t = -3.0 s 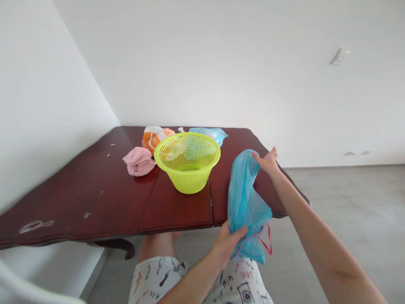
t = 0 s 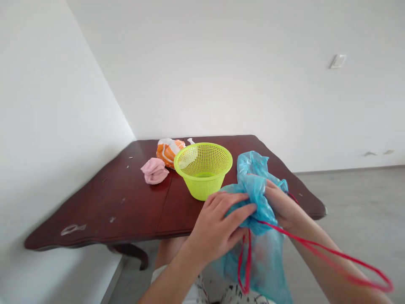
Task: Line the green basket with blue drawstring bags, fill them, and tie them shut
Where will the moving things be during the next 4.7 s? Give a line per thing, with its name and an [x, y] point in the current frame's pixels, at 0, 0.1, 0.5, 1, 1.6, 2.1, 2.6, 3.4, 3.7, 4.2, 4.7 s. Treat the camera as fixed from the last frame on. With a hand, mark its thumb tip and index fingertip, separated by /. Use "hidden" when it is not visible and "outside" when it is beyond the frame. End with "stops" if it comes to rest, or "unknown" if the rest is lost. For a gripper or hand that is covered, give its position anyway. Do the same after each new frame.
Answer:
blue drawstring bag: [254, 241] [251, 246] [236, 257] [247, 251] [243, 259] [238, 264] [237, 262] [240, 254] [242, 260] [237, 265] [216, 249]
left hand: [247, 230]/[254, 213] [240, 218]/[249, 208] [246, 227]/[242, 222] [210, 219]/[220, 215] [234, 234]/[232, 239] [233, 243]/[230, 242] [231, 242]/[225, 233] [219, 223]/[213, 232] [221, 244]/[210, 242] [204, 235]/[198, 252] [190, 213]/[192, 217]

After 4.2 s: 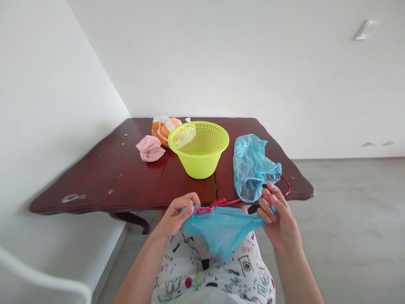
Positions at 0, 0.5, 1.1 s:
blue drawstring bag: [223, 231] [205, 217] [209, 229]
left hand: [194, 206]/[189, 220] [183, 186]/[186, 191] [213, 214]/[204, 205]
right hand: [271, 195]/[268, 189] [244, 206]/[250, 212] [224, 211]/[227, 219]

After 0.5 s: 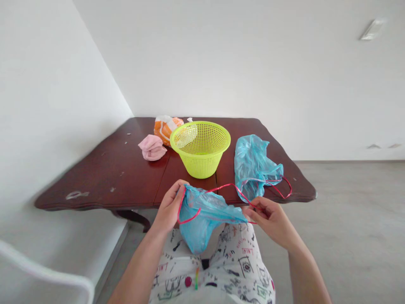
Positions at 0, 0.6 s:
blue drawstring bag: [206, 217] [209, 229]
left hand: [184, 186]/[187, 190] [214, 213]/[205, 205]
right hand: [245, 207]/[251, 213] [225, 211]/[228, 219]

